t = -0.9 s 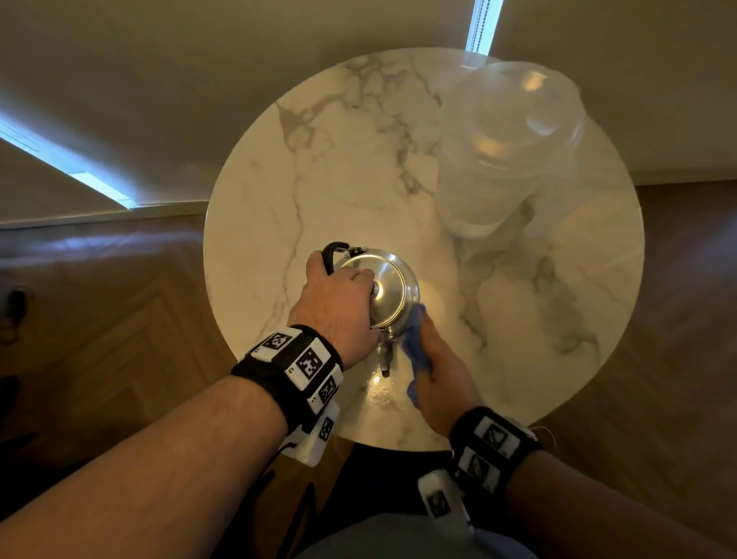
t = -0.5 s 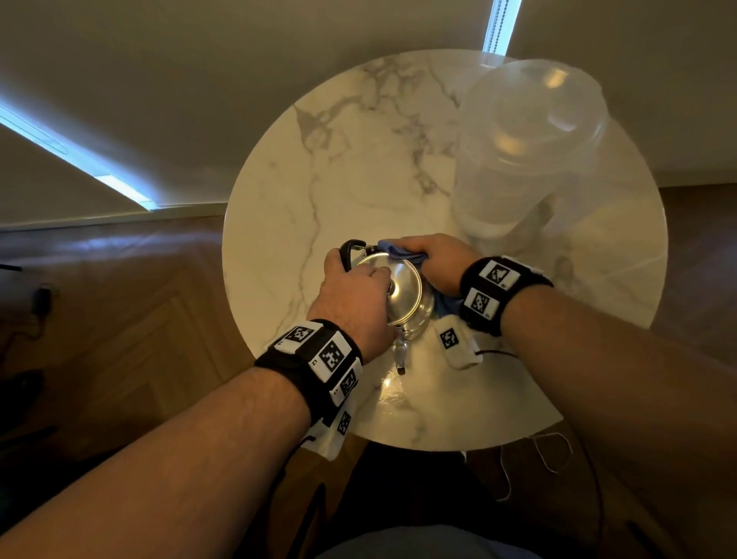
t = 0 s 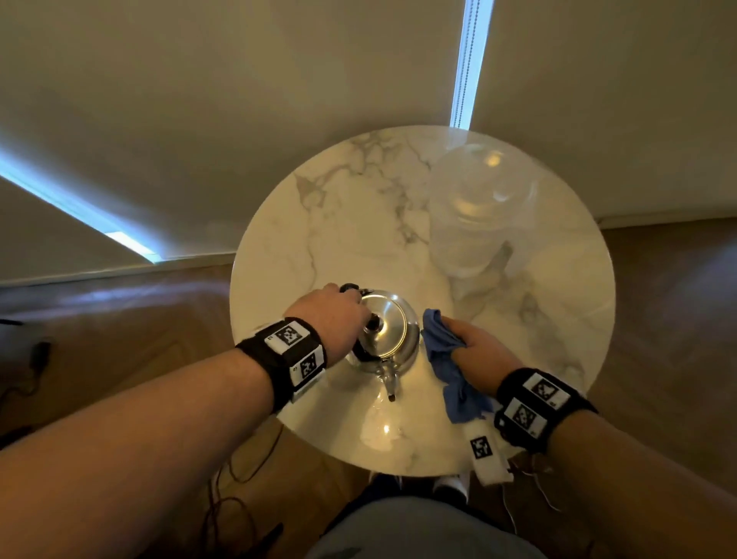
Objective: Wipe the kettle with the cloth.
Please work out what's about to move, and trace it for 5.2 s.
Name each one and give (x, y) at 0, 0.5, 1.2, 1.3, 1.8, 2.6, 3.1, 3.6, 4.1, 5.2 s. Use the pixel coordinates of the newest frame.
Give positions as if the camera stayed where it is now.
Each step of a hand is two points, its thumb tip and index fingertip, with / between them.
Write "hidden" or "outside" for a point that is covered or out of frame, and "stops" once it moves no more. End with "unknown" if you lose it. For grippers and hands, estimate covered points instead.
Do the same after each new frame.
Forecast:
blue cloth: (447, 363) (470, 376) (483, 348) (481, 351) (460, 355) (407, 325) (428, 353) (428, 371) (414, 387) (457, 389)
left hand: (349, 332)/(365, 313) (374, 320)/(375, 314) (375, 313)/(373, 311) (375, 317)/(375, 318) (364, 326)/(367, 324) (388, 380)/(370, 294) (389, 381)/(367, 296) (390, 383)/(368, 295) (392, 385)/(366, 295) (396, 383)/(375, 297)
right hand: (446, 348)/(427, 333) (476, 366)/(453, 353) (495, 337)/(477, 320) (492, 341)/(472, 322) (473, 350)/(444, 311) (428, 365)/(402, 321) (438, 368)/(411, 328) (437, 390)/(422, 364) (417, 404)/(414, 376) (453, 370)/(442, 368)

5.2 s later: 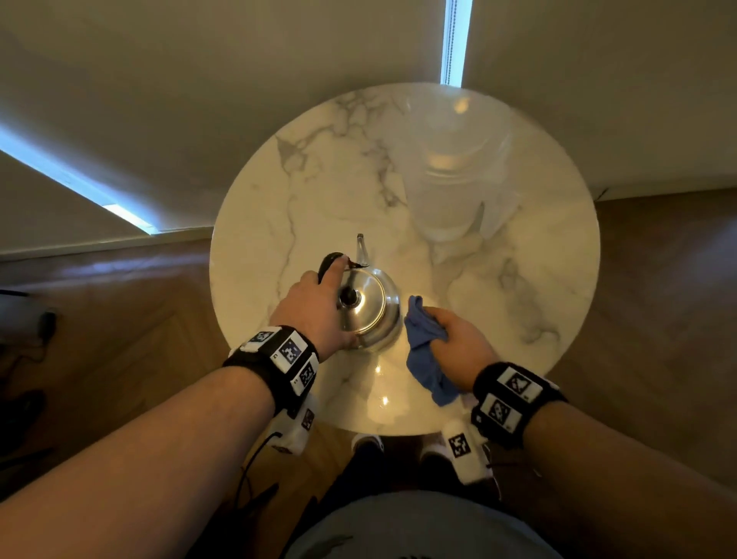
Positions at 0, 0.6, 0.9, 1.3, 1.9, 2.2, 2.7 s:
steel kettle with black handle: (362, 304) (358, 308) (357, 286) (354, 248) stops
blue cloth: (425, 350) (441, 320) (445, 312) (461, 312) (518, 311) (531, 302) (512, 300)
left hand: (361, 343)/(342, 257) (337, 283)/(351, 285) (341, 267)/(344, 263) (342, 221)/(341, 217) (492, 296)/(489, 284) (496, 291)/(518, 273) (501, 344)/(506, 333)
right hand: (422, 333)/(411, 330) (470, 261)/(430, 284) (439, 288)/(440, 280) (483, 271)/(467, 271) (502, 299)/(511, 275) (541, 331)/(548, 290) (531, 349)/(523, 342)

